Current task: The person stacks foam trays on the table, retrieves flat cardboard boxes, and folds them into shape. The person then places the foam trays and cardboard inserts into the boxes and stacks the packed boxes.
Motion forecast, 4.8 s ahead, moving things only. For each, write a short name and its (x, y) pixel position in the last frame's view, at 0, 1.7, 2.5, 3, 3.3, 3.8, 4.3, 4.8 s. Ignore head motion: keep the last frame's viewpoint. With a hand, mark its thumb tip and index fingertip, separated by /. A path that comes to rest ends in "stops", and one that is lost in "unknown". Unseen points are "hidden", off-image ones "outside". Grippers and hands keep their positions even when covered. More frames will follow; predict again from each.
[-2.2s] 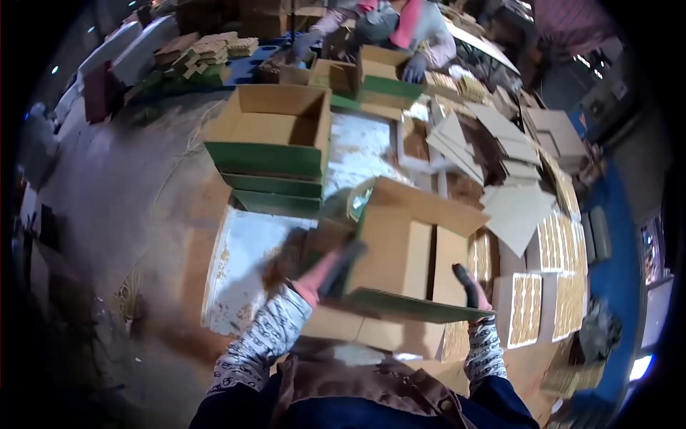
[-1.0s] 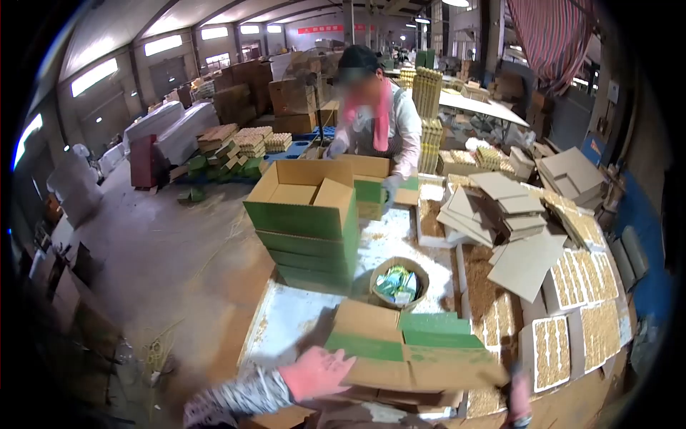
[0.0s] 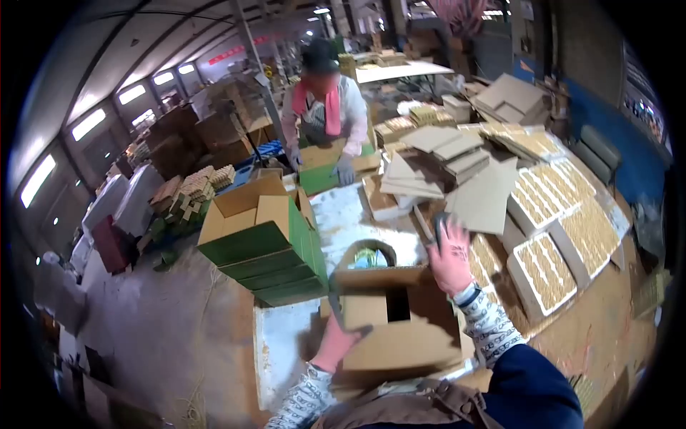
green and brown cardboard box: (397, 322) (402, 315) (407, 306) (408, 312) (408, 312) (408, 312) (408, 312) (407, 297)
white foam tray with husks: (542, 273) (499, 261) (409, 315) (408, 319) (408, 319) (408, 319) hidden hidden
cardboard insert sheet: (480, 198) (480, 198) (480, 198) (478, 200) (477, 208) (450, 242) (401, 314) hidden
left hand: (366, 327)/(342, 298) (353, 298)/(349, 291) (359, 311)/(353, 291) (375, 268)/(368, 254) (362, 264)/(361, 255) (373, 286)/(373, 279) (353, 329)/(342, 310) (370, 310)/(370, 302)
right hand: (431, 252)/(442, 228) (520, 311)/(524, 295) (448, 316)/(453, 288) (504, 216)/(523, 206) (506, 222)/(508, 209) (454, 259)/(447, 236) (457, 310)/(445, 302) (448, 295)/(444, 288)

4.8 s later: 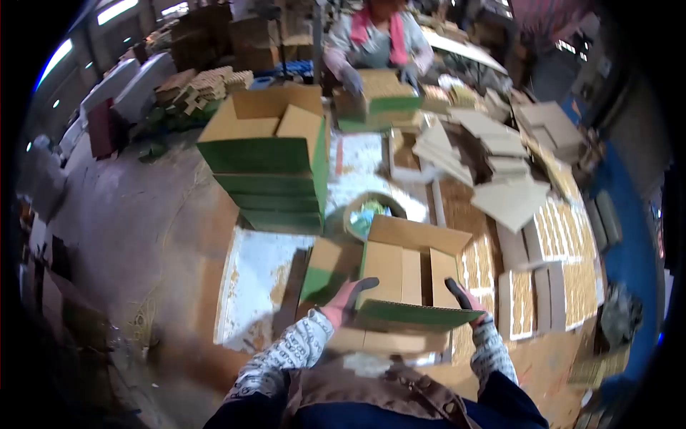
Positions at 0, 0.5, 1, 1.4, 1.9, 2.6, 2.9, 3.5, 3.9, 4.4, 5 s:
green and brown cardboard box: (413, 277) (373, 66) (328, 77) (259, 106) stops
green and brown cardboard box: (338, 284) (338, 284) (338, 284) (338, 284) (338, 284) (449, 328) (447, 343) (409, 303) (425, 294) (419, 296) (408, 299)
white foam tray with husks: (520, 304) (520, 304) (520, 304) (520, 304) (520, 304) (520, 304) (520, 304) (520, 304) (520, 304) (518, 301) (520, 285)
left hand: (372, 278)/(371, 267) (297, 57)/(315, 45) (197, 151)/(203, 143) (215, 166)/(209, 154) (215, 171)/(200, 164) (345, 376)/(354, 337) (354, 342)/(360, 315) (365, 301)/(349, 257) (341, 279)/(341, 266) (369, 271)/(364, 259) (361, 264)/(359, 258)
right hand: (450, 289)/(446, 279) (478, 117)/(466, 107) (381, 115)/(375, 107) (318, 111)/(317, 97) (325, 122)/(323, 132) (517, 306)/(521, 287) (506, 299)/(527, 285) (477, 233)/(491, 213) (449, 342)/(471, 313) (527, 324)/(524, 334) (522, 334)/(522, 324)

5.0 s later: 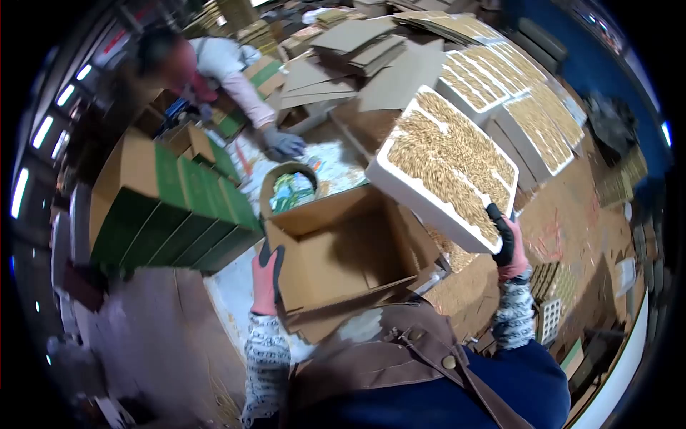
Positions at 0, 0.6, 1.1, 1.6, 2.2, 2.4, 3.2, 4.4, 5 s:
green and brown cardboard box: (341, 252) (339, 248) (339, 251) (339, 251) (339, 251) (339, 251) (331, 230) (102, 189) (102, 189)
green and brown cardboard box: (211, 345) (211, 345) (211, 345) (211, 345) (211, 345) (211, 345) (211, 345) (211, 345) (280, 378)
white foam tray with husks: (448, 166) (339, 245) (343, 250) (343, 250) hidden hidden hidden hidden hidden
cardboard insert sheet: (399, 82) (399, 82) (399, 82) (402, 93) (332, 258) (323, 257) hidden hidden hidden
left hand: (278, 251)/(277, 245) (284, 260)/(279, 249) (271, 202)/(266, 197) (276, 193)/(275, 190) (286, 285)/(259, 263) (287, 283)/(267, 270) (285, 253)/(295, 242) (247, 314)/(217, 301) (308, 352)/(311, 320)
right hand: (489, 217)/(485, 205) (389, 236)/(388, 198) (414, 100)/(449, 88) (439, 112)/(438, 109) (396, 263)/(386, 261) (380, 266)/(360, 255) (394, 210)/(389, 196) (403, 226)/(408, 218) (420, 194)/(435, 164)

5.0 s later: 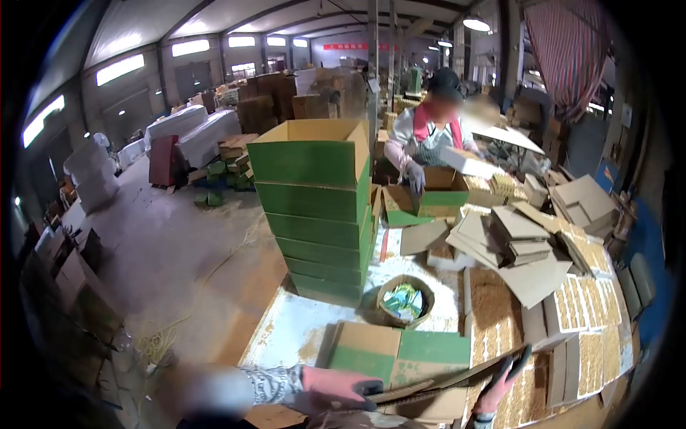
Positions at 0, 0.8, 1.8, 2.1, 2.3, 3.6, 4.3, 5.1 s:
green and brown cardboard box: (434, 395) (403, 365) (393, 362) (397, 362) (397, 361) (410, 369) (395, 383) (395, 383)
white foam tray with husks: hidden hidden (484, 402) (512, 396) (534, 371) (412, 369) (399, 376) hidden
cardboard insert sheet: (534, 282) (534, 282) (534, 282) (534, 282) (534, 282) (534, 282) (502, 311) (412, 358)
left hand: (370, 406)/(380, 389) (376, 349)/(363, 314) (364, 332)/(357, 324) (370, 331)/(368, 326) (374, 331)/(370, 326) (376, 345)/(379, 325) (403, 305)/(402, 299) (365, 365)/(370, 333)
right hand: (510, 359)/(527, 347) (466, 312)/(484, 290) (481, 423)/(488, 428) (516, 420)/(530, 418) (540, 411)/(558, 399) (447, 369)/(455, 359) (516, 329)/(520, 324) (441, 390)/(431, 384)

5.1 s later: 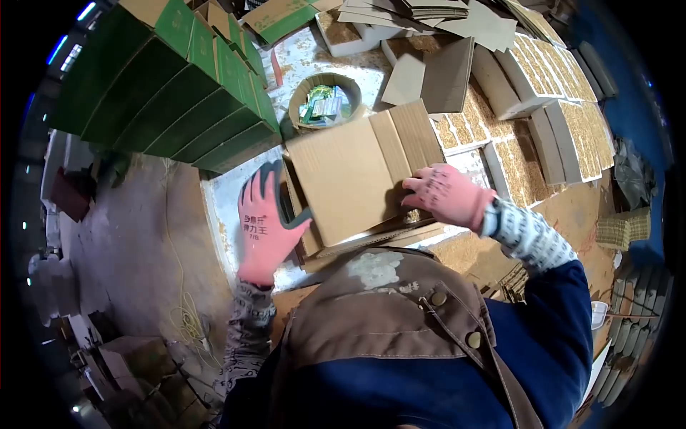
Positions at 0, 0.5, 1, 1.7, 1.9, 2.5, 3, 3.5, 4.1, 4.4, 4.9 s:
green and brown cardboard box: (364, 204) (365, 184) (364, 54) hidden hidden hidden hidden hidden hidden hidden hidden
green and brown cardboard box: (477, 175) (477, 175) (477, 175) (477, 175) (477, 175) (349, 188) (451, 212) (376, 184) (381, 144) (391, 175) (385, 173)
cardboard insert sheet: (362, 172) (356, 193) hidden hidden hidden hidden hidden hidden hidden hidden hidden
cardboard insert sheet: (447, 77) (447, 77) (447, 77) (447, 77) (447, 77) (447, 77) (447, 77) (447, 77) (447, 77) (445, 77) (410, 75)
left hand: (307, 215)/(286, 173) (331, 220)/(331, 189) (234, 109)/(254, 93) (90, 129)/(83, 121) (90, 125)/(78, 121) (317, 265)/(293, 216) (330, 252)/(327, 221) (326, 213)/(309, 164) (269, 182)/(282, 167) (313, 184)/(304, 161) (312, 184)/(311, 165)
right hand: (422, 199)/(405, 196) (415, 165)/(418, 155) (445, 78)/(428, 68) outside outside/(184, 16) (465, 202)/(462, 190) (497, 146)/(517, 127) (389, 131)/(367, 113) (448, 208)/(456, 175) (471, 116)/(490, 106) (472, 138)/(491, 147)

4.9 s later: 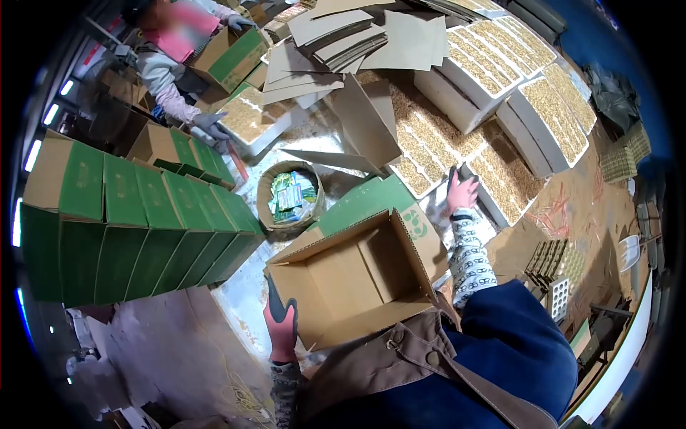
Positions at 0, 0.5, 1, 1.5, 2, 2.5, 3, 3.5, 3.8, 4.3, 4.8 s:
green and brown cardboard box: (348, 281) (344, 281) (365, 302) (357, 279) (357, 278) (357, 278) (357, 278) (357, 278) (363, 279) outside hidden
white foam tray with husks: (423, 161) (429, 149) (369, 221) (360, 269) (362, 274) (362, 274) (362, 274) hidden hidden hidden hidden
cardboard insert sheet: (364, 120) (364, 120) (364, 120) (364, 120) (364, 120) (349, 135) (283, 204) (346, 295) hidden hidden hidden
left hand: (292, 302)/(286, 284) (287, 304)/(275, 286) (292, 289)/(283, 274) (300, 309)/(280, 286) (258, 270)/(254, 258) (274, 198)/(265, 191) (331, 294)/(325, 273) (306, 326)/(291, 312) (332, 310)/(306, 288) (67, 326)/(64, 320) (58, 298)/(53, 286)
right hand: (442, 172)/(465, 171) (443, 167)/(465, 161) (463, 266)/(456, 240) (411, 274)/(414, 234) (373, 143)/(380, 105) (388, 129)/(384, 113) (358, 230)/(334, 223) (419, 237)/(400, 219) (396, 248)/(395, 230) outside (56, 137)/(40, 134)

